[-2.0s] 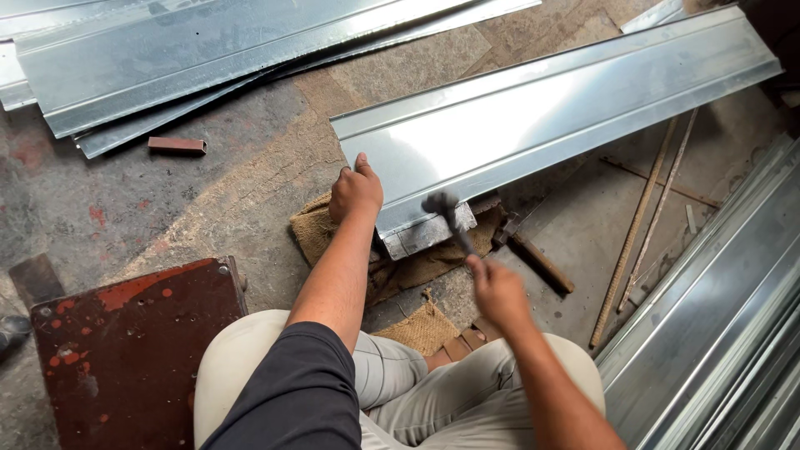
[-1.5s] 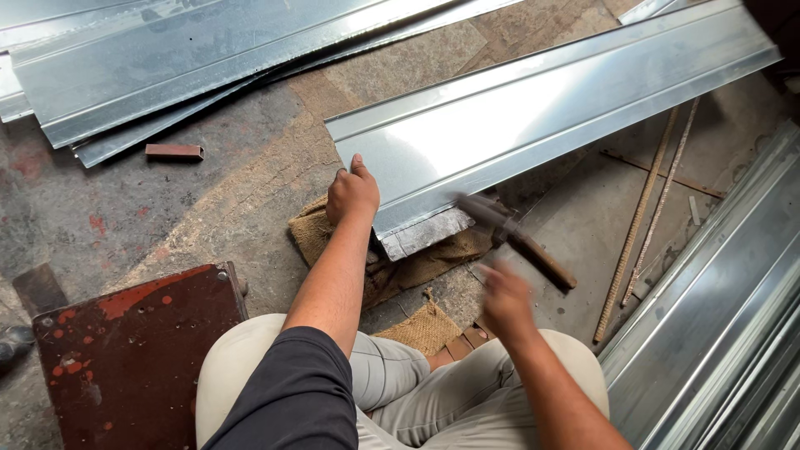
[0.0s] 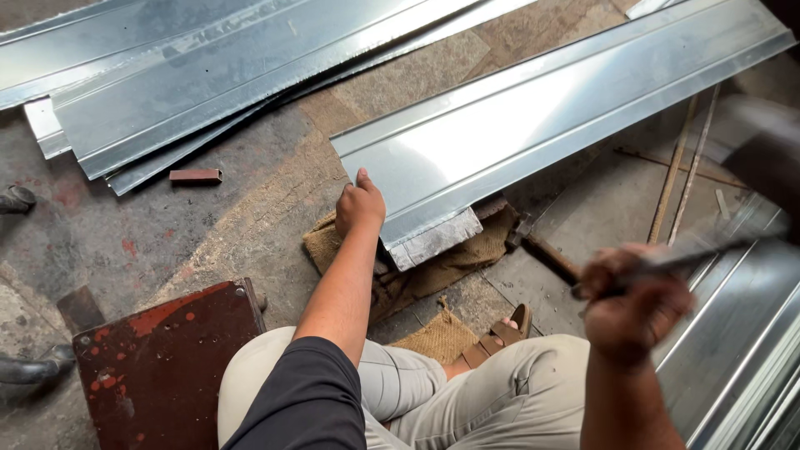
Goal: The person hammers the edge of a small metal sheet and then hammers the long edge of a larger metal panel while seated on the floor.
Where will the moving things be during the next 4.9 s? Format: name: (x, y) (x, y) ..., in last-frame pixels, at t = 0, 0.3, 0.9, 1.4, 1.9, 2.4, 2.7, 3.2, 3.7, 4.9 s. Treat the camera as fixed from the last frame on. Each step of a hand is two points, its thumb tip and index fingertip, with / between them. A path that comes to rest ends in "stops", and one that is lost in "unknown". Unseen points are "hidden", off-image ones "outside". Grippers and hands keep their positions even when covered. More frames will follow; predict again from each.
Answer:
long ribbed galvanized metal panel: (554, 109) (552, 106) (552, 138) (490, 171) (486, 165) (500, 142) (524, 131) (516, 142) (525, 146) (525, 139)
steel-handled ball-peen hammer: (700, 259) (491, 237) (527, 288) (524, 297) (525, 289) (530, 270) outside (469, 267) (457, 274) (456, 274)
left hand: (361, 171)/(361, 196) (359, 169)/(358, 195) (370, 183)/(345, 189) (277, 225)/(266, 233) (301, 220)/(281, 232) (324, 206)/(295, 219) (335, 195)/(305, 204) (331, 209)/(304, 222) (324, 208)/(295, 222) (321, 208)/(308, 224)
right hand: (641, 285)/(603, 280) (498, 261)/(505, 280) (529, 287)/(517, 310) (527, 284)/(517, 308) (522, 284)/(516, 309) (534, 302)/(517, 311) outside (471, 289)/(481, 305) (459, 295)/(467, 312) (459, 290)/(461, 307)

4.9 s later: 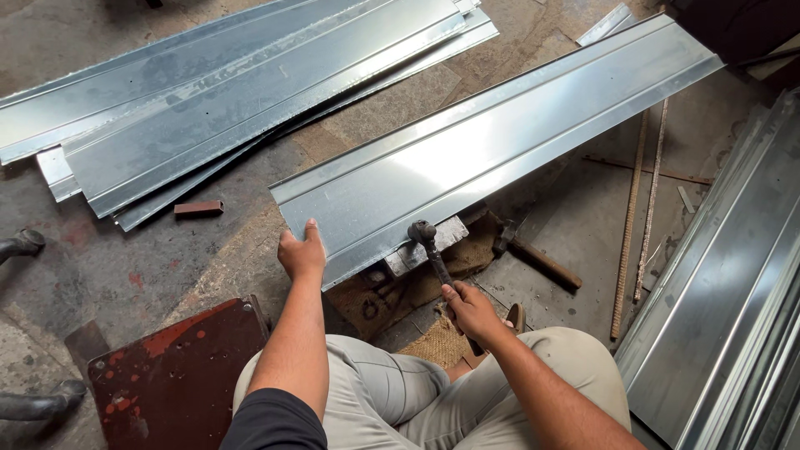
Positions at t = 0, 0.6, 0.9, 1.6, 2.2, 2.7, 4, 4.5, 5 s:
steel-handled ball-peen hammer: (441, 271) (700, 346) (429, 267) (430, 273) (441, 268) (450, 277) (478, 243) (664, 256) (675, 198)
left hand: (311, 221)/(300, 237) (311, 219)/(299, 234) (309, 218)/(297, 233) (307, 220)/(292, 233) (304, 218)/(285, 232) (316, 212)/(287, 227) (293, 215)/(279, 237) stops
right hand: (445, 286)/(448, 303) (669, 359)/(605, 303) (452, 274)/(451, 288) (448, 280)/(448, 310) (444, 276)/(436, 295) (452, 265)/(437, 279) (473, 251)/(477, 239) (532, 229)/(546, 224) (586, 205)/(593, 200)

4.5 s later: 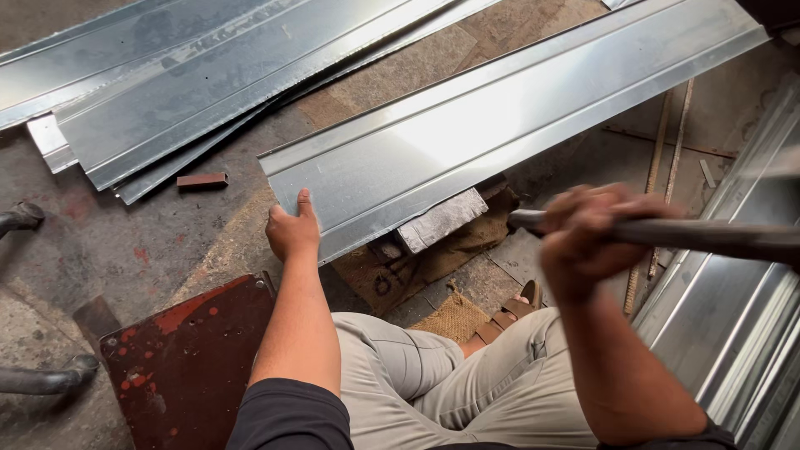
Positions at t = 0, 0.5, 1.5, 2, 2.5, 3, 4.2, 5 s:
long ribbed galvanized metal panel: (502, 120) (506, 125) (509, 119) (503, 127) (487, 115) (491, 113) (485, 106) (483, 110)
steel-handled ball-peen hammer: (700, 236) (719, 176) (506, 203) (503, 218) (722, 229) (526, 204) (557, 224) (534, 237)
right hand: (560, 207)/(575, 203) (621, 183)/(629, 178) (518, 235)/(518, 226) (519, 232)/(518, 224) (769, 290)/(716, 252) (521, 236)/(505, 248) (540, 259)/(514, 253) (524, 256)/(506, 246)

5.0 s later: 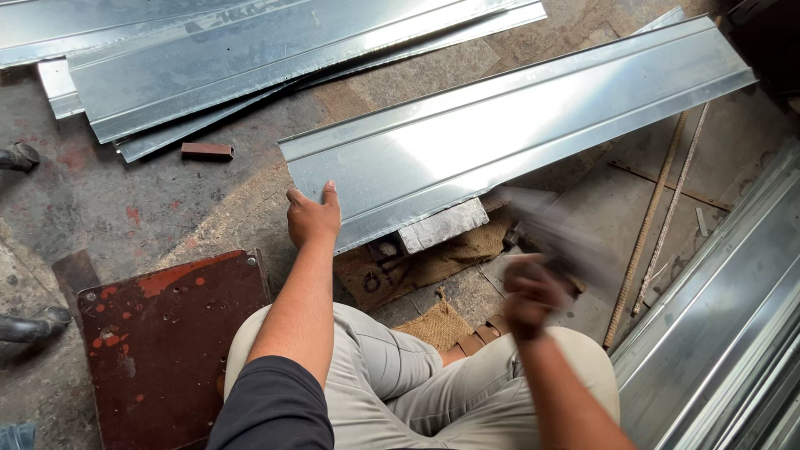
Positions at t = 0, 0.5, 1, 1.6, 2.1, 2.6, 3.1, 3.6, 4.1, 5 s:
steel-handled ball-peen hammer: (548, 256) (743, 248) (543, 211) (575, 233) (551, 211) (507, 218) (489, 217) (485, 224) (530, 229) (594, 193)
right hand: (536, 273)/(519, 261) (652, 278)/(676, 254) (534, 240)/(539, 216) (536, 245)/(532, 240) (525, 231)/(514, 237) (499, 233)/(500, 237) (490, 235)/(494, 241) (493, 233)/(495, 233) (510, 244)/(513, 242) (572, 227)/(553, 242)

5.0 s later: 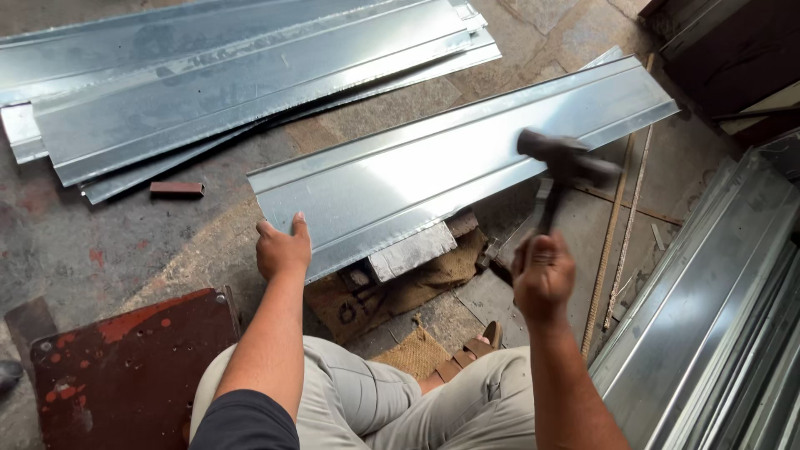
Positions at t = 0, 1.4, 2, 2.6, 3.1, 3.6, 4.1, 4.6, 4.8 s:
long ribbed galvanized metal panel: (465, 157) (466, 155) (456, 167) (387, 218) (399, 224) (428, 202) (426, 188) (420, 181) (414, 182)
steel-handled ball-peen hammer: (550, 210) (446, 254) (438, 274) (498, 308) (489, 311) (490, 318) (497, 307) (443, 265) (436, 268)
left hand: (300, 215)/(270, 229) (305, 212)/(274, 225) (303, 215)/(269, 225) (193, 272)/(152, 284) (280, 320)/(235, 265) (293, 315)/(340, 276) (321, 290)/(366, 262) (358, 300)/(361, 257) (354, 266)/(354, 259)
right hand: (533, 242)/(518, 258) (446, 272)/(454, 281) (440, 287)/(446, 303) (493, 314)/(492, 334) (485, 319)/(485, 339) (482, 318)/(485, 336) (483, 319)/(485, 333) (444, 279)/(455, 290) (435, 284)/(448, 287)

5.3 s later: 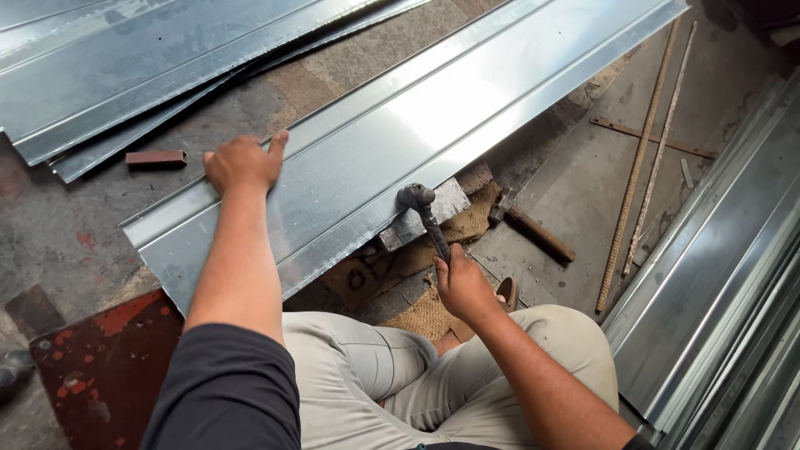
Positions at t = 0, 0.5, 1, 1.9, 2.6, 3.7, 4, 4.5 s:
long ribbed galvanized metal panel: (402, 138) (391, 149) (401, 148) (385, 150) (384, 146) (386, 165) stops
steel-handled ball-peen hammer: (436, 238) (719, 281) (469, 234) (640, 330) (492, 266) (702, 313) (492, 223) (459, 251)
left hand: (286, 135)/(254, 156) (285, 125)/(262, 159) (278, 128)/(258, 161) (260, 144)/(241, 172) (258, 151)/(239, 169) (259, 155)/(255, 161) (279, 154)/(259, 153) (290, 143)/(267, 149)
right hand: (437, 261)/(451, 263) (615, 269)/(597, 267) (473, 263)/(479, 265) (530, 296)/(521, 281) (460, 276)/(464, 274) (566, 290)/(551, 271) (509, 252)/(499, 258) (482, 269)/(482, 258)

